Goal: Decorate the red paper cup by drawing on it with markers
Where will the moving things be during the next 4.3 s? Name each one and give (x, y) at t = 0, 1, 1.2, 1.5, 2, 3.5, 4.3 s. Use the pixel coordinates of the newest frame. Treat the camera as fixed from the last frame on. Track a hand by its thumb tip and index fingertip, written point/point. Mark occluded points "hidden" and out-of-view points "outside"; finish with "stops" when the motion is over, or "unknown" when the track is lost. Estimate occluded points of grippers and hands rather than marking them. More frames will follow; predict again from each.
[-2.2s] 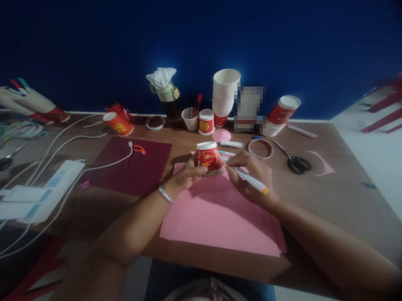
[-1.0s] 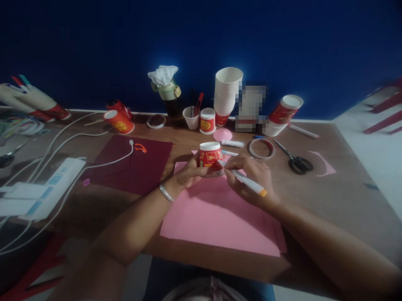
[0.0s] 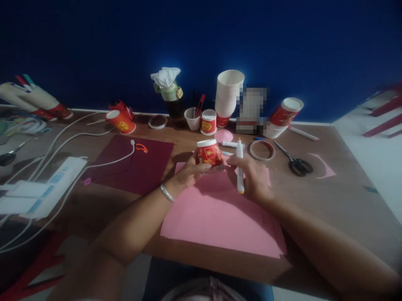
white marker with orange end: (240, 166) (237, 164) (235, 164) (232, 165) (234, 164) (248, 169) (241, 184)
left hand: (213, 166)/(217, 150) (213, 162)/(215, 152) (217, 163)/(216, 151) (222, 165)/(217, 151) (227, 170)/(217, 150) (224, 168)/(220, 155) (223, 171)/(222, 153)
right hand: (229, 167)/(225, 164) (231, 165)/(226, 166) (233, 166)/(225, 163) (231, 170)/(221, 162) (229, 170)/(223, 159) (234, 162)/(227, 153) (227, 171)/(222, 172)

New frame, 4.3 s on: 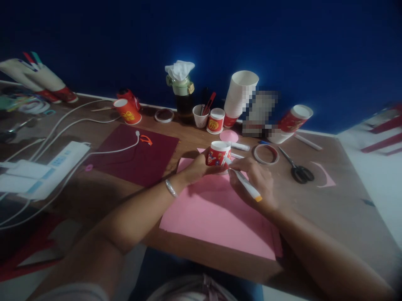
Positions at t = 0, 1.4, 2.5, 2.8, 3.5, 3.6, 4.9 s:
left hand: (228, 170)/(227, 153) (228, 170)/(227, 153) (227, 169)/(227, 152) (226, 171)/(226, 153) (226, 170)/(225, 153) (226, 169)/(227, 153) (216, 168)/(224, 159)

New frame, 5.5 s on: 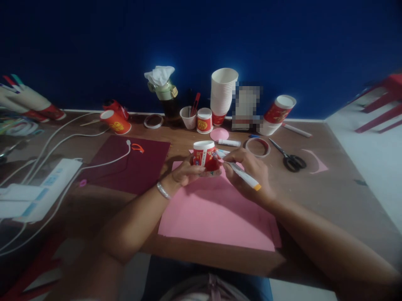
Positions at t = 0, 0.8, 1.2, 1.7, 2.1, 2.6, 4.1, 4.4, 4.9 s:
white marker with orange end: (242, 174) (242, 177) (240, 186) (229, 186) (227, 185) (232, 183) (239, 178) (238, 178) (245, 181)
left hand: (206, 168)/(215, 156) (205, 166)/(213, 155) (207, 165)/(212, 153) (211, 168)/(211, 155) (210, 167)/(210, 155) (208, 164)/(213, 149) (204, 163)/(210, 143) (204, 165)/(209, 150) (204, 160)/(211, 149)
right hand: (223, 163)/(222, 163) (224, 166)/(223, 168) (223, 171)/(219, 174) (216, 175)/(212, 177) (216, 175)/(210, 177) (220, 170)/(214, 173) (221, 166)/(220, 167) (221, 167)/(220, 167) (225, 168)/(222, 169)

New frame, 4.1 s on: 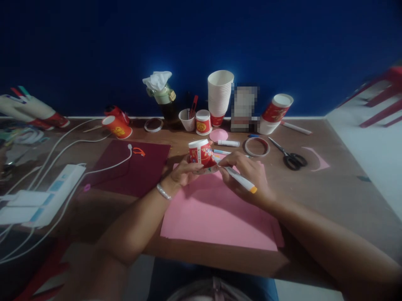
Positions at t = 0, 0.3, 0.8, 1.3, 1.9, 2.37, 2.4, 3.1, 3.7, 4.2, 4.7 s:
left hand: (204, 165)/(209, 144) (204, 166)/(209, 151) (203, 161)/(210, 150) (214, 168)/(211, 151) (216, 169)/(214, 151) (217, 170)/(213, 150) (217, 170)/(213, 150) (216, 168)/(212, 150) stops
right hand: (220, 167)/(219, 167) (220, 167)/(219, 168) (223, 169)/(220, 170) (220, 171)/(216, 173) (222, 168)/(216, 169) (222, 167)/(217, 169) (222, 167)/(217, 169) (220, 172)/(215, 175) stops

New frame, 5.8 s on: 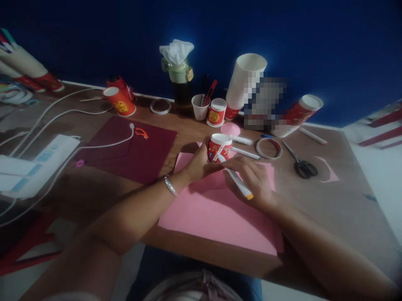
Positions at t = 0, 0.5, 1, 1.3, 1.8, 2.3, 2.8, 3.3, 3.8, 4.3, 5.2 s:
red patterned paper cup: (219, 148) (217, 146) (216, 146) (215, 146) (217, 146) (218, 147) (218, 147) (218, 147) (217, 147) (217, 146) (220, 156)
white marker with orange end: (237, 181) (244, 179) (247, 176) (248, 175) (254, 176) (246, 179) (245, 178) (243, 181) (242, 181) (245, 182) (244, 151)
left hand: (236, 167)/(221, 140) (233, 164)/(218, 139) (233, 163)/(218, 140) (232, 164)/(218, 140) (231, 162)/(218, 138) (234, 165)/(219, 140) (233, 165)/(219, 140) (231, 164)/(217, 139) (231, 164)/(217, 139) (232, 163)/(218, 139) (223, 166)/(232, 149)
right hand: (227, 173)/(218, 163) (231, 170)/(225, 162) (234, 167)/(228, 160) (235, 166)/(230, 161) (237, 164)/(233, 161) (233, 170)/(228, 162) (233, 168)/(227, 161) (232, 171)/(223, 166) (232, 172)/(223, 167) (232, 173)/(223, 164) (220, 175)/(231, 141)

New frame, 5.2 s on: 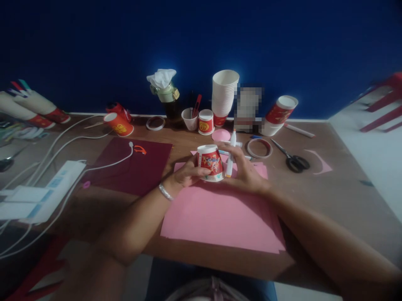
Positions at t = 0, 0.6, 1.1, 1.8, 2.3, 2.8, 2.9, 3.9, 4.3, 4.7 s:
red patterned paper cup: (210, 162) (212, 155) (211, 156) (215, 148) (219, 158) (223, 161) (216, 159) (208, 151) stops
white marker with orange end: (231, 155) (236, 148) (233, 150) (236, 149) (232, 146) (233, 141) (235, 146) (234, 155) (240, 157) (247, 159)
left hand: (213, 171)/(222, 154) (214, 166)/(216, 149) (211, 163)/(217, 155) (215, 158)/(209, 141) (226, 176)/(213, 141) (224, 176)/(225, 150) (224, 172)/(222, 151) (205, 149)/(214, 150) (207, 152)/(211, 152) (209, 153)/(212, 149)
right hand: (214, 180)/(218, 148) (212, 177)/(227, 137) (215, 182)/(229, 135) (223, 161)/(227, 136) (220, 164)/(220, 143) (221, 162)/(223, 141) (224, 159)/(224, 139) (220, 167)/(223, 151) (231, 158)/(224, 149) (233, 154)/(239, 159)

